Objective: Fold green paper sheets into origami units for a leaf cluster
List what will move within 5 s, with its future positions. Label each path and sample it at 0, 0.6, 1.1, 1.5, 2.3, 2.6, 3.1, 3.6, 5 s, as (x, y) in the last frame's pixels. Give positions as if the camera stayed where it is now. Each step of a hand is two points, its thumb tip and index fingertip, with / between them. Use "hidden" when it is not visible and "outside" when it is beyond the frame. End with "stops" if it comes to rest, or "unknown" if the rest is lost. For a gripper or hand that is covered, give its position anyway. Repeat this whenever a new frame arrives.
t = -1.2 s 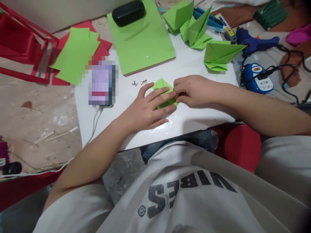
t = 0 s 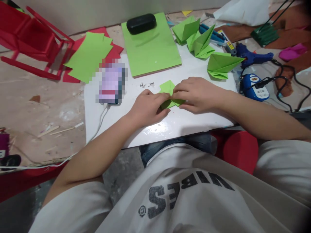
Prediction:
green paper origami piece: (171, 95) (167, 90) (172, 95) (170, 103) (169, 103) (168, 105) (169, 104) (168, 103) (173, 108)
left hand: (167, 109)/(169, 101) (166, 97)/(168, 97) (169, 99)/(171, 98) (170, 100)/(172, 100) (169, 95)/(168, 94) (170, 96)/(169, 94) (171, 98)/(168, 96) (174, 103)/(170, 99) (175, 106)/(175, 105)
right hand: (178, 105)/(173, 100) (176, 94)/(172, 93) (178, 93)/(173, 93) (177, 97)/(173, 99) (176, 107)/(167, 87) (178, 108)/(168, 90) (176, 108)/(168, 90) (174, 103)/(167, 91) (176, 96)/(175, 99)

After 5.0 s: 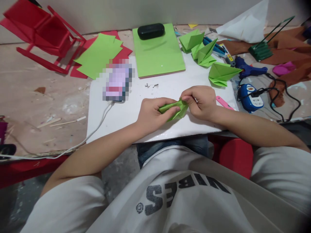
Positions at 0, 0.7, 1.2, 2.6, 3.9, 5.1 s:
green paper origami piece: (175, 109) (175, 105) (173, 101) (175, 106) (176, 85) (175, 94)
left hand: (178, 107)/(178, 107) (182, 108)/(169, 84) (178, 105)/(167, 89) (178, 112)/(169, 87) (171, 95)/(163, 84) (176, 99)/(164, 95)
right hand: (180, 98)/(177, 101) (185, 90)/(181, 96) (174, 102)/(182, 98) (172, 112)/(184, 108) (179, 85)/(185, 73) (173, 100)/(177, 94)

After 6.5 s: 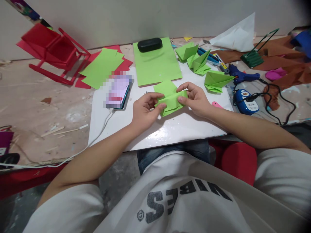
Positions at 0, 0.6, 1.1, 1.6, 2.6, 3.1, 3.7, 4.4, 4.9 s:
green paper origami piece: (170, 99) (171, 99) (169, 101) (171, 103) (174, 103) (172, 105) (174, 101) (169, 98) (169, 99)
left hand: (168, 104)/(163, 98) (169, 104)/(162, 102) (169, 106)/(159, 106) (173, 105)/(168, 105) (171, 108)/(167, 114) (169, 110)/(159, 118) (162, 106)/(160, 110) (173, 107)/(167, 103) (165, 103)/(166, 104)
right hand: (176, 99)/(178, 92) (175, 99)/(175, 95) (175, 104)/(177, 98) (176, 101)/(179, 89) (172, 107)/(177, 103) (175, 104)/(176, 100) (179, 99)/(179, 91) (170, 106)/(176, 100) (173, 106)/(175, 100)

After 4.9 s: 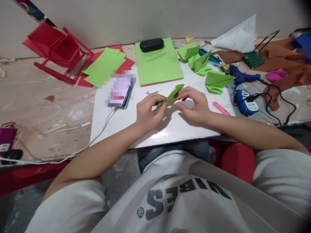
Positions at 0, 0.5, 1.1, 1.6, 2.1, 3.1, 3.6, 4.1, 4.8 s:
green paper origami piece: (171, 98) (175, 98) (175, 103) (173, 108) (174, 107) (173, 107) (173, 109) (174, 111) (175, 103)
left hand: (167, 102)/(168, 103) (169, 101)/(162, 101) (167, 99)/(164, 100) (162, 103)/(161, 107) (172, 105)/(168, 103) (170, 107)/(170, 106) (168, 108)/(169, 109) (172, 109)/(172, 110) (165, 105)/(165, 106)
right hand: (174, 105)/(176, 99) (175, 103)/(175, 98) (176, 104)/(177, 100) (183, 109)/(178, 114) (179, 115)/(176, 112) (176, 104)/(171, 106) (175, 106)/(172, 108) (175, 109)/(172, 108) (183, 96)/(179, 96)

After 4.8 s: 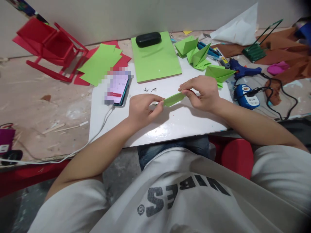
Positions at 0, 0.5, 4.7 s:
right hand: (181, 92)/(177, 93) (177, 101)/(172, 98) (176, 96)/(176, 78)

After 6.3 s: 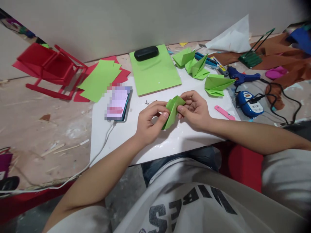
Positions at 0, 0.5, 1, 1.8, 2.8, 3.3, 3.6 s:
green paper origami piece: (173, 111) (172, 112) (171, 120) (167, 124) (169, 122) (169, 121) (172, 113)
left hand: (169, 112)/(171, 115) (169, 114)/(173, 112) (173, 120)/(174, 118) (176, 118)/(163, 121) (176, 120)/(166, 120) (171, 117)/(170, 116) (171, 114)/(167, 117)
right hand: (176, 108)/(179, 100) (180, 109)/(180, 102) (177, 118)/(176, 110) (175, 121)/(172, 114) (178, 117)/(174, 111) (175, 115)/(175, 112) (179, 107)/(180, 104)

